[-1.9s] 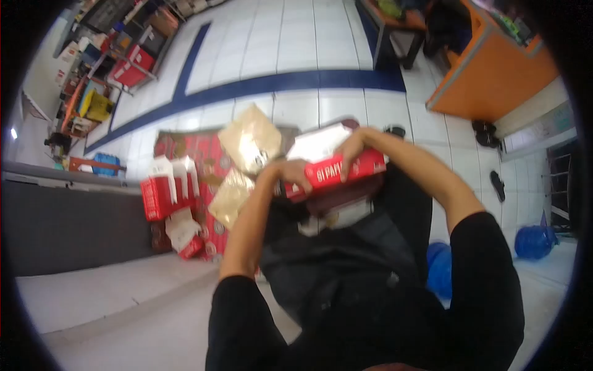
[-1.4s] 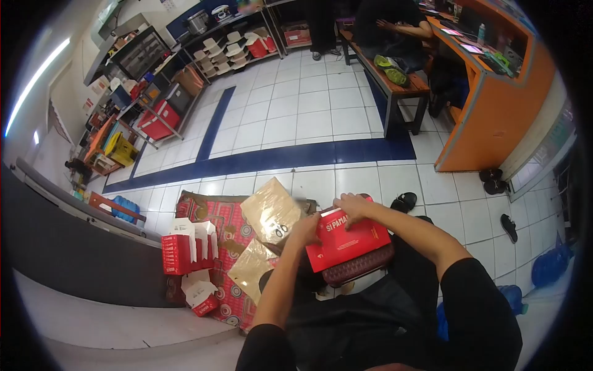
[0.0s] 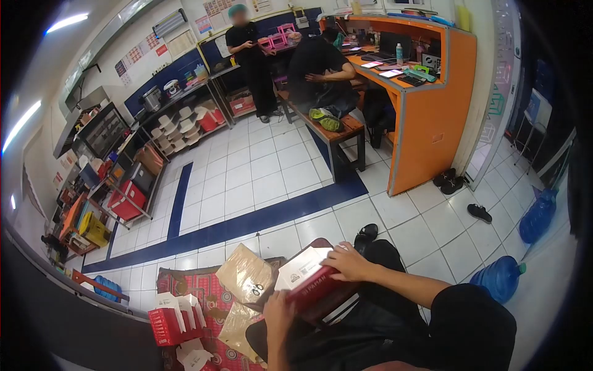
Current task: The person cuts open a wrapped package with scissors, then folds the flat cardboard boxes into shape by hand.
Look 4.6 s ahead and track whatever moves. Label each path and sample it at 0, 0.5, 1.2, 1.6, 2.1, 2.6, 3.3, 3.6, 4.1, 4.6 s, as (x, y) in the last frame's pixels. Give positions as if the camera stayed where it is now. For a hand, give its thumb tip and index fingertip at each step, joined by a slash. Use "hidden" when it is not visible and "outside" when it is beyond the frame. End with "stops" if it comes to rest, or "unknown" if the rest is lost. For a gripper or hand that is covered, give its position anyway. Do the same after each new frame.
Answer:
stack of flat red and white cardboard box blanks: (313, 278) (318, 292) (315, 288) (315, 284) (317, 283) (315, 282) (308, 283) (313, 285) (311, 283) (311, 288)
left hand: (296, 305)/(288, 292) (303, 320)/(289, 315) (303, 314)/(288, 308) (306, 309)/(286, 304) (307, 308)/(287, 304) (305, 307)/(287, 302) (299, 314)/(291, 303) (301, 310)/(285, 303) (300, 305)/(275, 296) (295, 315)/(274, 297)
right hand: (331, 277)/(322, 263) (357, 310)/(343, 302) (342, 282)/(349, 267) (343, 278)/(351, 264) (341, 274)/(351, 262) (338, 272)/(349, 261) (335, 270)/(340, 252) (333, 273)/(333, 264) (337, 280)/(341, 260) (350, 294)/(334, 267)

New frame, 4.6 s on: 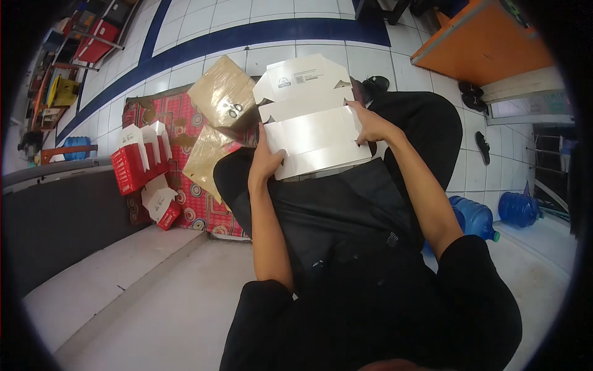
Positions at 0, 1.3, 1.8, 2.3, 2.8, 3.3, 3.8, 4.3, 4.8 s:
left hand: (282, 152)/(258, 123) (286, 152)/(274, 132) (286, 152)/(266, 128) (284, 152)/(270, 135) (282, 152)/(267, 141) (289, 150)/(276, 149) (287, 146)/(278, 148) (298, 150)/(298, 153) (275, 119)/(254, 125)
right hand: (358, 145)/(347, 103) (355, 126)/(358, 110) (349, 122)/(349, 119) (347, 122)/(353, 114) (335, 112)/(342, 115) (344, 124)/(354, 117) (342, 116)/(346, 119) (336, 114)/(344, 122) (342, 107)/(355, 90)

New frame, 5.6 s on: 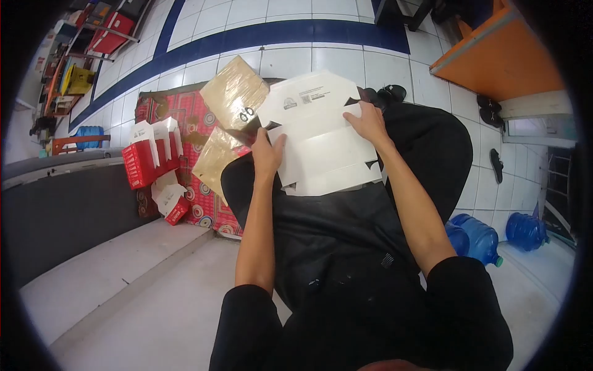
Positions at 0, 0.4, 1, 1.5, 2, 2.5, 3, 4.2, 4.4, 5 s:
stack of flat red and white cardboard box blanks: (318, 134) (317, 137) (324, 135) (319, 129) (322, 126) (332, 130) hidden (338, 207) stops
red and white cardboard food box: hidden hidden hidden hidden (325, 128) (336, 132) (354, 140) (315, 142) (315, 135) (323, 151)
left hand: (283, 133)/(270, 136) (285, 131)/(278, 131) (285, 133)/(274, 136) (309, 186)/(306, 173) (311, 180)/(313, 170) (325, 175)/(318, 173) (334, 169)/(324, 169) (327, 178)/(326, 169) (322, 174)/(323, 157) (328, 184)/(332, 174)
right hand: (346, 112)/(355, 105) (342, 111)/(342, 111) (348, 107)/(348, 100) (341, 204)/(341, 176) (338, 197)/(336, 184) (344, 184)/(339, 175) (359, 158)/(358, 157) (352, 170)/(353, 167) (365, 150)/(360, 150) (400, 160)/(393, 155)

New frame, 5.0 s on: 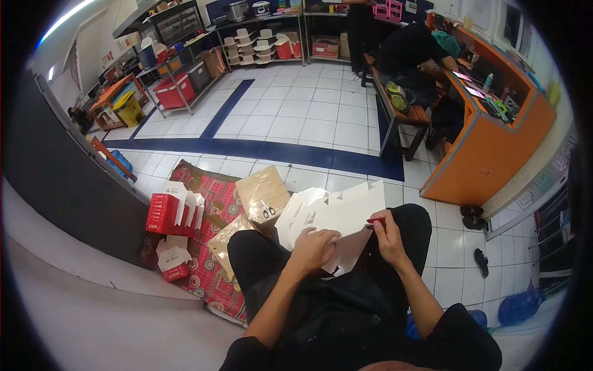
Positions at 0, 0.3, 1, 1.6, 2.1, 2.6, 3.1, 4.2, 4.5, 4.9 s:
red and white cardboard food box: (334, 218) (334, 221) (326, 231) (329, 229) (309, 216) (310, 214) (336, 213) (314, 230) (315, 226) (322, 215)
left hand: (333, 242)/(336, 236) (336, 240)/(335, 238) (342, 257)/(349, 249) (354, 245)/(352, 240) (354, 237)/(355, 226) (350, 229)/(346, 222) (362, 238)/(354, 222) (354, 235)/(347, 228) (347, 233)/(344, 222) (353, 238)/(351, 225)
right hand: (377, 221)/(373, 221) (370, 247)/(369, 242) (366, 250)/(369, 244) (359, 250)/(365, 237) (360, 233)/(360, 228) (352, 244)/(353, 236) (350, 248)/(365, 221) (362, 239)/(367, 231) (363, 245)/(361, 237) (361, 240)/(360, 233)

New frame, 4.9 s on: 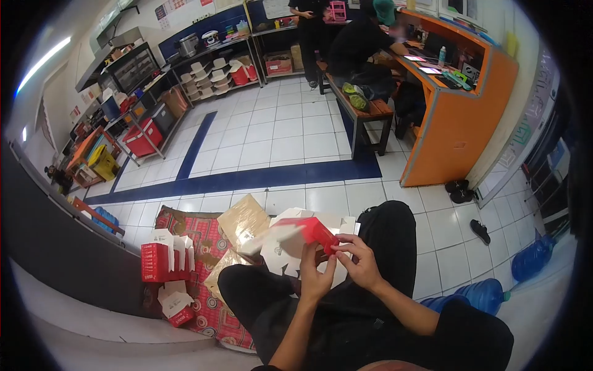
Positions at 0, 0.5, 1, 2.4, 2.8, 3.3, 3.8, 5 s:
red and white cardboard food box: (296, 237) (327, 235) (323, 244) (322, 255) (321, 239) (127, 272) (159, 307) (159, 307)
red and white cardboard food box: hidden hidden hidden hidden hidden (302, 247) (308, 243) (314, 240)
left hand: (331, 253)/(325, 241) (334, 262)/(336, 245) (319, 258)/(314, 246) (319, 261)/(318, 254) (310, 257)/(306, 255) (158, 272)/(140, 266) (322, 273)/(319, 253) (332, 279)/(330, 264)
right hand: (340, 252)/(336, 246) (352, 239)/(344, 231) (363, 227)/(359, 223) (333, 255)/(332, 250) (326, 263)/(321, 245) (329, 287)/(314, 264) (332, 278)/(335, 269) (334, 259)/(338, 257)

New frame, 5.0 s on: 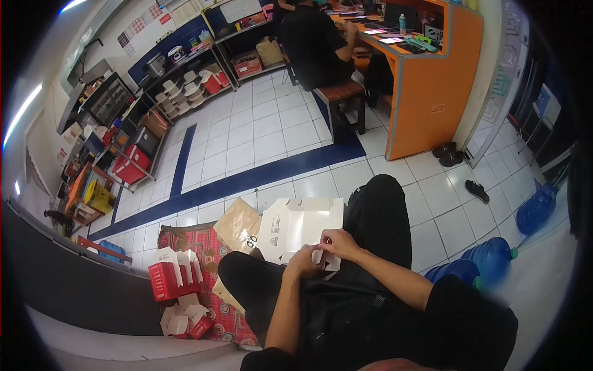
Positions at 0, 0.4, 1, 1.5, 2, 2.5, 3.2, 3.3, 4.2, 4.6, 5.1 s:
red and white cardboard food box: (301, 230) (299, 228) (297, 226) (295, 223) (294, 225) (298, 220) (295, 222) (295, 223) (294, 227) (267, 209) (275, 244)
left hand: (323, 265)/(320, 250) (320, 259)/(317, 246) (308, 246)/(307, 241) (293, 236)/(293, 232) (300, 241)/(302, 235) (310, 240)/(314, 229) (312, 238)/(317, 234) (312, 240)/(317, 236) (310, 241)/(311, 235) (313, 229)/(308, 226) (322, 239)/(314, 229)
right hand: (320, 244)/(324, 242) (313, 245)/(318, 241) (313, 241)/(316, 237) (327, 235)/(324, 230) (321, 248)/(318, 243) (329, 231)/(331, 227) (326, 239)/(324, 234) (326, 241)/(323, 236) (322, 242)/(321, 233) (311, 243)/(313, 223) (317, 234)/(314, 223)

